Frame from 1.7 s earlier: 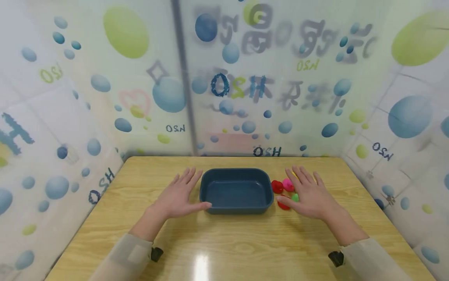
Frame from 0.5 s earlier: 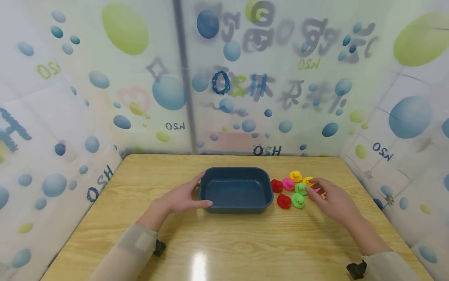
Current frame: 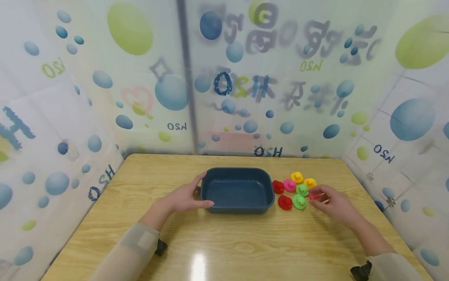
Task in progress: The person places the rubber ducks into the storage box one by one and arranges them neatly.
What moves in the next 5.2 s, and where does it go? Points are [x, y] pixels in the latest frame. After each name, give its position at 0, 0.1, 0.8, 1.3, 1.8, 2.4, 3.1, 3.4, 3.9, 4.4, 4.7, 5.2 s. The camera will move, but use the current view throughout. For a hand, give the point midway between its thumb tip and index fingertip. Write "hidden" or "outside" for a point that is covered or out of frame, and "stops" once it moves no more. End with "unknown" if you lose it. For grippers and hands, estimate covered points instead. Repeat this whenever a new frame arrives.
green rubber duck: [300, 202] [300, 202] [299, 202] [298, 193] [275, 183] [246, 178] [231, 182] [224, 183] [219, 185] stops
right hand: [305, 198] [302, 200] [297, 204] [296, 193] [273, 183] [243, 177] [226, 182] [220, 182] [215, 185] stops

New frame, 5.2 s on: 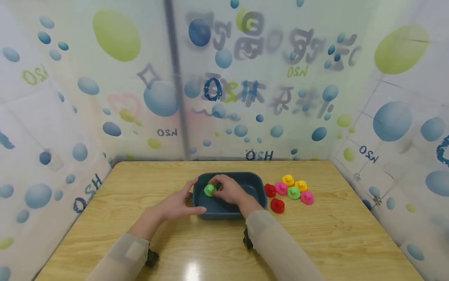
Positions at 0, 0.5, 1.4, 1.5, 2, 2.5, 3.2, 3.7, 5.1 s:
pink rubber duck: [307, 197] [307, 197] [307, 197] [307, 197] [307, 197] [307, 197] [307, 200] [306, 198] [249, 185]
right hand: [207, 190] [216, 185] [271, 192] [278, 193] [301, 193] [303, 197] [304, 200] [303, 197] [246, 186]

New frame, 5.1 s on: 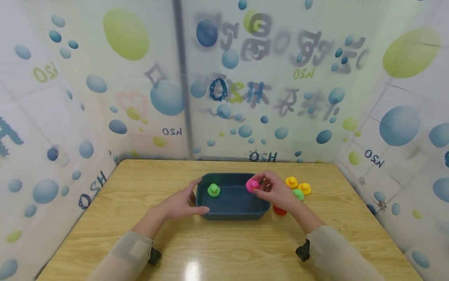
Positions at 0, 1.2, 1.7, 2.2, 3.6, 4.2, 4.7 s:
pink rubber duck: [253, 186] [230, 190] [227, 190] stops
right hand: [250, 187] [226, 190] [224, 188] [223, 188] [246, 193] [273, 202] [284, 206]

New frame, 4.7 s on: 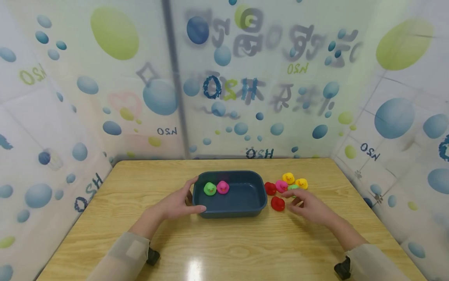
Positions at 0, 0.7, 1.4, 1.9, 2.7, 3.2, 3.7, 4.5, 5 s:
red rubber duck: [278, 204] [280, 206] [281, 204] [274, 194] [250, 183] [239, 180] [238, 180] [235, 187] [233, 187]
right hand: [280, 203] [276, 209] [279, 206] [271, 196] [246, 185] [236, 181] [234, 181] [232, 188] [232, 188]

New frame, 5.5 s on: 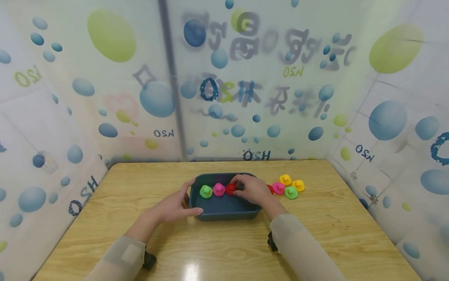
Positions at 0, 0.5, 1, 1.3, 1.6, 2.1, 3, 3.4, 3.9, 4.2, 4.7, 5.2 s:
green rubber duck: [291, 192] [291, 192] [291, 192] [291, 192] [291, 192] [291, 193] [290, 200] [289, 200] [279, 188] [270, 181] [252, 180] [246, 184]
right hand: [229, 190] [230, 186] [248, 177] [272, 182] [283, 188] [288, 196] [287, 204] [285, 202] [277, 190] [268, 182] [250, 180] [242, 183]

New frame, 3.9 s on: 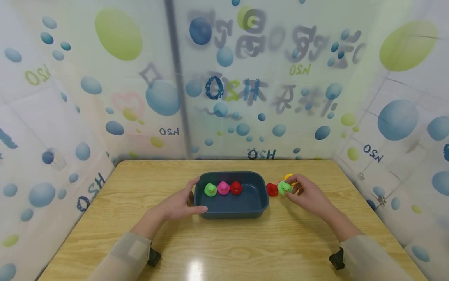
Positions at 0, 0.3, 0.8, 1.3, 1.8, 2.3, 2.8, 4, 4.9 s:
green rubber duck: [284, 188] [275, 180] [257, 179] [251, 183] [249, 187] stops
right hand: [282, 190] [273, 182] [255, 179] [247, 182] [245, 186] [244, 188] [244, 188] [249, 177] [297, 180]

